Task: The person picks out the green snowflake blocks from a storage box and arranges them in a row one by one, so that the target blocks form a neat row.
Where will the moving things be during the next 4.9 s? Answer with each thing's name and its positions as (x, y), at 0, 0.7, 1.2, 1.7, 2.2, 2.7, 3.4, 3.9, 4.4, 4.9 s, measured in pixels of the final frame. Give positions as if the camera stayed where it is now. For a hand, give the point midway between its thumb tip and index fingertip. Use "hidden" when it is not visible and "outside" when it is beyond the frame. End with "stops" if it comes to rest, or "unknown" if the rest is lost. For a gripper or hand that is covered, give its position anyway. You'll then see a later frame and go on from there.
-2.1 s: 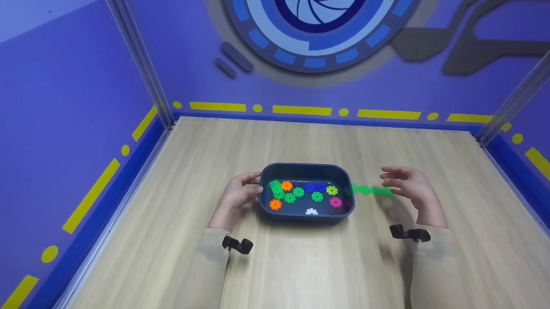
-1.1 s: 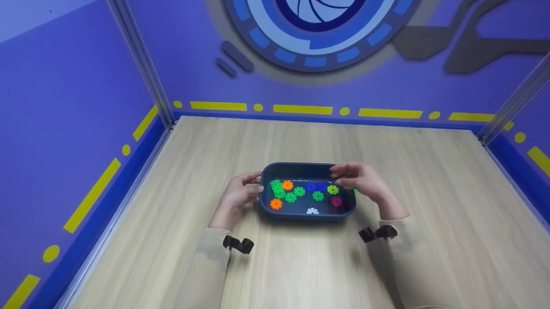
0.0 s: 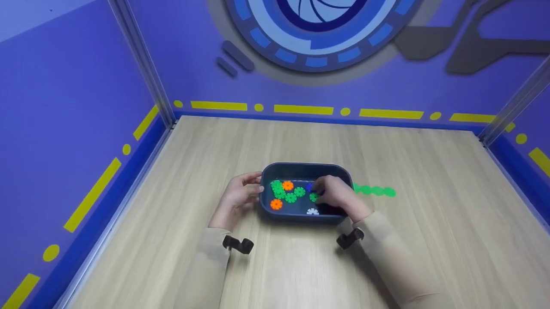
green snowflake block: (314, 197) (312, 199) (311, 198) (318, 191) (330, 185) (352, 178) (385, 175) (400, 179) (404, 188) (403, 191)
right hand: (318, 199) (317, 202) (315, 200) (324, 194) (336, 188) (357, 180) (389, 176) (405, 180) (409, 189) (406, 194)

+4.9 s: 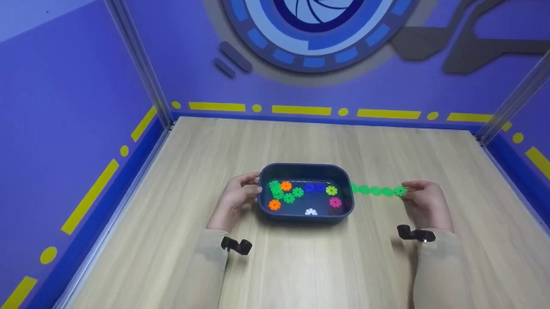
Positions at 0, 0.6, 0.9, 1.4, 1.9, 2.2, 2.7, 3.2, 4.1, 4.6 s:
right hand: (404, 194) (405, 194) (406, 194) (409, 186) (396, 175) (387, 171) (370, 170) (339, 174) (303, 186) (299, 192)

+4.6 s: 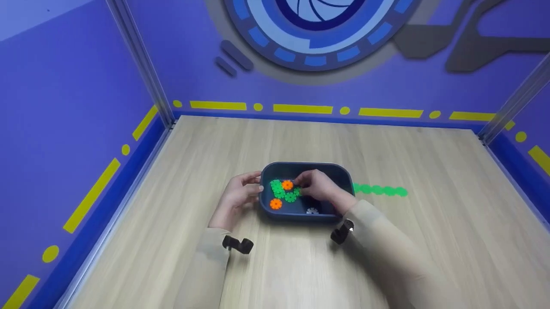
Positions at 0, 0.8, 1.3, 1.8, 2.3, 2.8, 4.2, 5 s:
green snowflake block: (297, 191) (301, 192) (306, 194) (316, 189) (334, 184) (359, 181) (405, 185) (414, 190)
right hand: (300, 191) (301, 196) (309, 194) (320, 190) (339, 185) (364, 181) (410, 186) (420, 191)

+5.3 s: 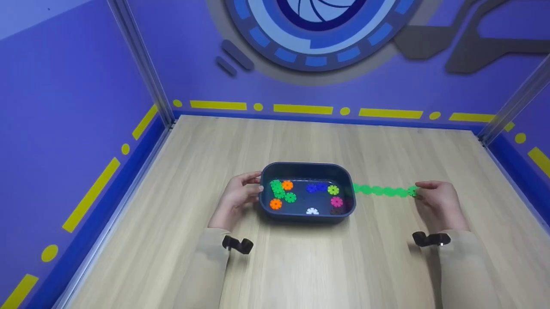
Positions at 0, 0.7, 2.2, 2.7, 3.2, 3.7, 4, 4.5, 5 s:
right hand: (418, 191) (424, 189) (399, 175) (374, 170) (346, 173) (317, 180) (306, 184) (294, 194) (291, 200)

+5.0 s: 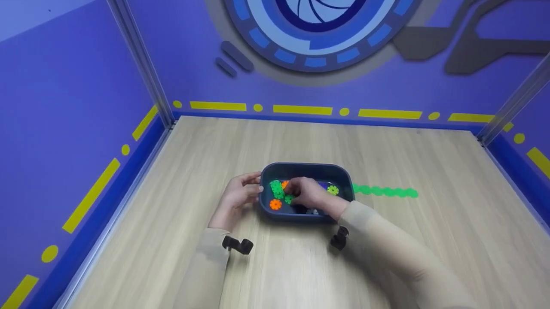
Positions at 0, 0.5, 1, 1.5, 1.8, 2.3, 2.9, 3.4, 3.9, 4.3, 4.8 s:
green snowflake block: (289, 199) (292, 200) (299, 201) (309, 194) (317, 191) (334, 186) (355, 183) (377, 182) (399, 181) (411, 182) (423, 186)
right hand: (291, 200) (294, 203) (300, 203) (312, 197) (320, 193) (337, 189) (357, 185) (379, 183) (400, 183) (412, 183) (424, 187)

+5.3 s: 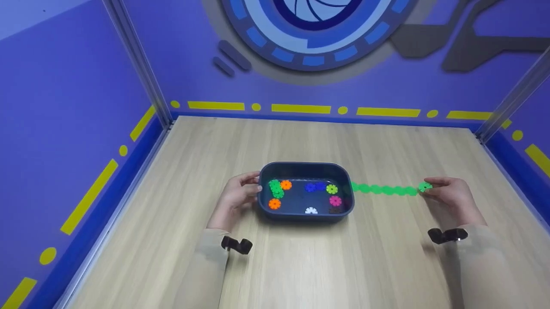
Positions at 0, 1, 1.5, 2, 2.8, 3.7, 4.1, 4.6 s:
right hand: (426, 189) (428, 190) (430, 186) (423, 179) (393, 170) (341, 172) (319, 177) (292, 185)

